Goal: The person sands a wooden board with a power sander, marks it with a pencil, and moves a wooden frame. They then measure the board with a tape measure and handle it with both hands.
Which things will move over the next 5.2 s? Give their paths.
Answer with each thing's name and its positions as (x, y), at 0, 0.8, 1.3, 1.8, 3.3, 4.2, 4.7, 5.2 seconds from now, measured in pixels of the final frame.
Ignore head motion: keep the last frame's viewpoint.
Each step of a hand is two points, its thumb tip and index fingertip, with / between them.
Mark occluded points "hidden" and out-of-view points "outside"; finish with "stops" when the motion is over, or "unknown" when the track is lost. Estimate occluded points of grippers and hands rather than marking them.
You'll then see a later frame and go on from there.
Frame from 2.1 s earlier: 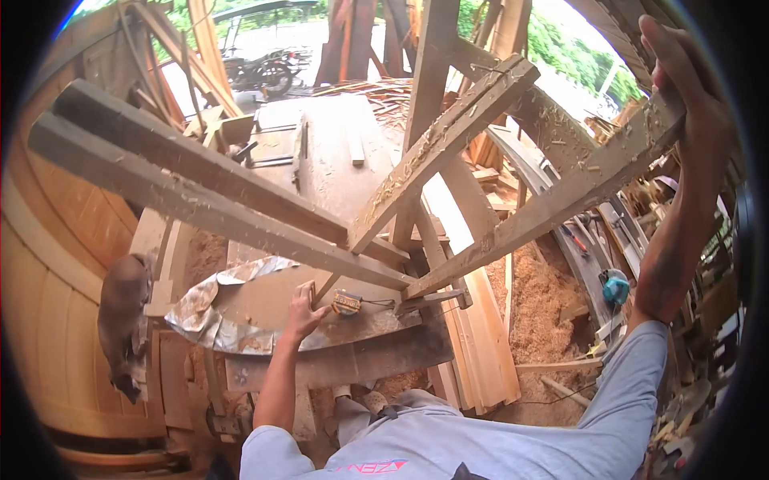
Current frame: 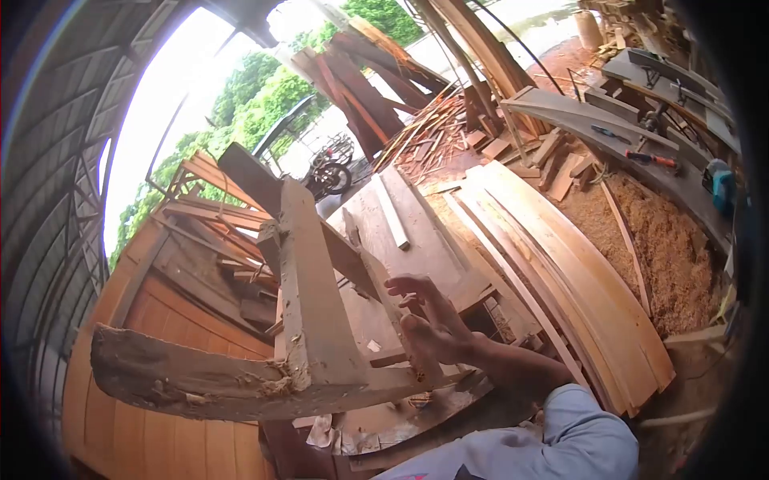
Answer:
folding wooden ironing board frame: (342, 318) (350, 329) (401, 326) (371, 356) (417, 349) stops
yellow and black tape measure: (421, 400) (421, 400) (421, 400) (421, 400) hidden hidden (554, 449) outside
left hand: (306, 380)/(311, 363) (248, 279)/(263, 268) (218, 432)/(205, 414) (240, 414)/(236, 403) outside/(515, 477) (537, 460)/(543, 453) (525, 462)/(531, 455) (543, 470)/(556, 461)
right hand: (401, 321)/(394, 278) (402, 340)/(387, 301) (467, 303)/(452, 303) (458, 342)/(443, 321) (519, 471)/(522, 460) (550, 448)/(544, 444) (580, 429)/(570, 429) outside/(608, 460)

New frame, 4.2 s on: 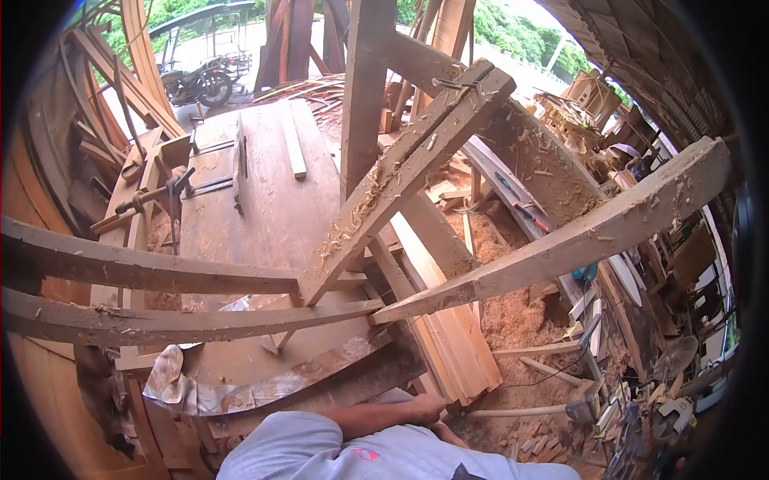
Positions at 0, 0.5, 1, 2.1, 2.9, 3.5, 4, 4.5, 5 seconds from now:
folding wooden ironing board frame: (336, 270) (336, 270) (336, 270) (336, 270) (336, 270) (336, 270) (327, 288) (330, 275) (377, 243)
yellow and black tape measure: hidden (459, 400) (500, 426) (478, 452) (345, 388) stops
left hand: (435, 415)/(436, 409) (426, 416)/(426, 410) (442, 424)/(448, 417) (444, 451)/(446, 450) (163, 360)/(155, 343) (185, 378)/(160, 333) (136, 323)/(135, 280) (107, 329)/(94, 296) (450, 49)/(408, 8)
right hand: (433, 408)/(423, 405) (471, 387)/(460, 386) (507, 428)/(507, 409) (487, 447)/(482, 438) (343, 376)/(354, 380) (446, 303)/(492, 267) (452, 285)/(495, 242) (487, 243)/(525, 213) (563, 224)/(555, 189)

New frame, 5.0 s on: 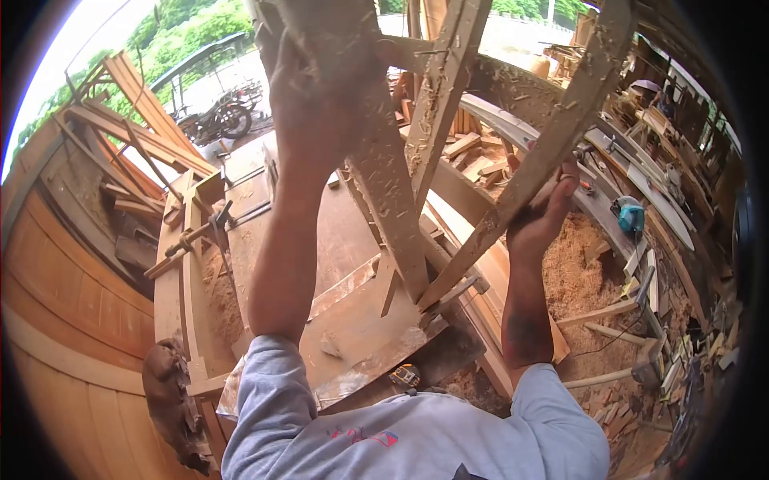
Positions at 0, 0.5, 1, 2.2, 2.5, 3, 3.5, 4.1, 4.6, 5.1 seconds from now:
folding wooden ironing board frame: (408, 234) (446, 224) (446, 220) (462, 198) (468, 190) (451, 194) (428, 191) (301, 215) (260, 296) (256, 308)
left hand: (383, 45)/(339, 21) (525, 35)/outside (352, 132)/(343, 124) (335, 48)/(379, 37) outside outside outside (96, 52)/outside (29, 262)/(34, 242) (82, 271)/(64, 275)
right hand: (572, 179)/(561, 143) (557, 171)/(566, 137) (546, 168)/(563, 146) (541, 193)/(556, 173) (534, 217)/(555, 196) (517, 223)/(542, 189) (485, 232)/(519, 203) (365, 343)/(404, 295) (306, 410)/(306, 374) (290, 399)/(285, 381)

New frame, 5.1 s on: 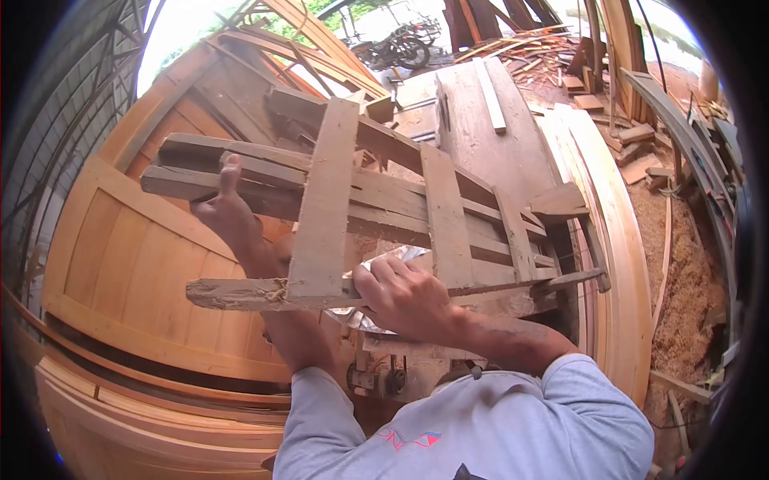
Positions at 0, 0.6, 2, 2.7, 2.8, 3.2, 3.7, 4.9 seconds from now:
folding wooden ironing board frame: (384, 216) (459, 226) (457, 236) (475, 272) (466, 283) (497, 299) (539, 247) (563, 253)
left hand: (234, 154)/(218, 157) (235, 119)/(230, 113) (346, 315)/(352, 318) (325, 302)/(322, 302) (319, 301)/(317, 300) (320, 275)/(319, 271) (373, 214)/(352, 199) (655, 234)/(645, 177)
right hand: (367, 289)/(368, 271) (383, 284)/(392, 264) (573, 113)/(611, 94) (661, 139)/(675, 127) (677, 151)/(689, 139) (707, 209)/(716, 200) (707, 182)/(715, 177) (707, 219)/(703, 213)

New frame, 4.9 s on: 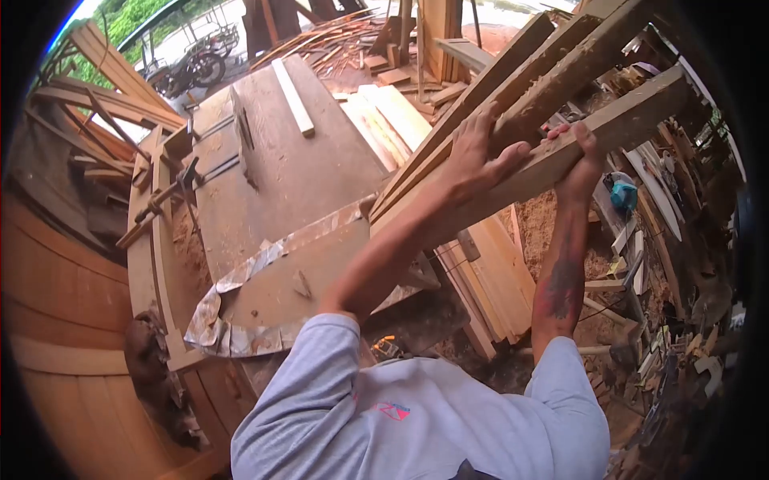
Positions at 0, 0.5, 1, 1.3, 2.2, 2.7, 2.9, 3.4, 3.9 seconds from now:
folding wooden ironing board frame: (421, 204) (380, 239) (255, 274) (293, 290) (308, 301) (313, 315) (309, 322) (302, 329) (301, 329)
left hand: (524, 150)/(494, 105) (94, 78)/outside (154, 400)/(145, 340) (202, 389)/(203, 348) (184, 328)/(199, 330) (191, 362)/(195, 356) (191, 391)/(195, 383) (203, 413)/(203, 406) (198, 424)/(196, 418)
right hand: (579, 122)/(570, 120) (290, 114)/(303, 58) (234, 360)/(223, 345) (264, 365)/(256, 358) (460, 214)/(477, 216) (449, 208)/(458, 212) (433, 202)/(442, 201) (415, 197)/(413, 204) (422, 196)/(420, 200)

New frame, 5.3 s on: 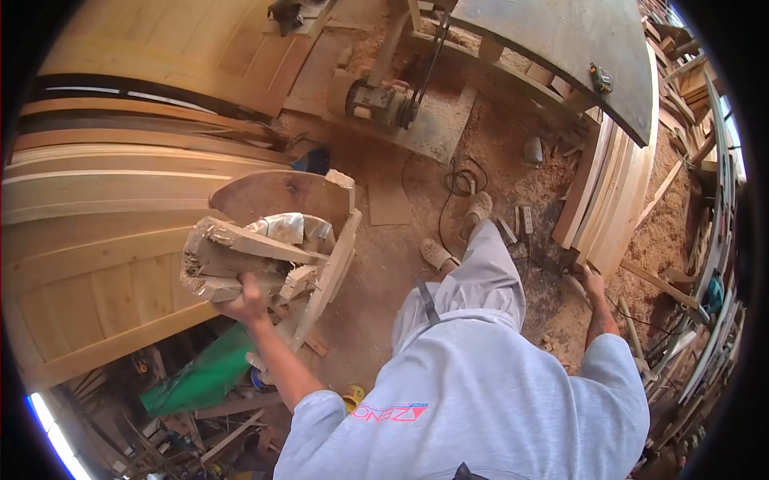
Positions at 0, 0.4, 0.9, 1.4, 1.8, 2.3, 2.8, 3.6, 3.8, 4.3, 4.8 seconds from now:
folding wooden ironing board frame: (288, 258) (290, 237) (277, 218) (269, 205) (279, 209) (279, 209) (280, 207) (266, 214) (263, 214) (263, 210) (261, 196)
left hand: (244, 271)/(223, 260) (239, 237)/(220, 230) (210, 217)/(205, 214) (205, 204)/(196, 203) (227, 198)/(208, 204) (378, 250)/(376, 257) (235, 208)/(225, 229) (226, 220)/(226, 218) stops
right hand: (584, 262)/(584, 267) (582, 240)/(581, 248) (556, 239)/(558, 249) (531, 260)/(532, 267) (485, 244)/(486, 265) (539, 274)/(536, 284) (555, 278)/(553, 282) (484, 263)/(490, 272) (490, 257)/(497, 267) (448, 218)/(458, 221) (224, 219)/(224, 209)

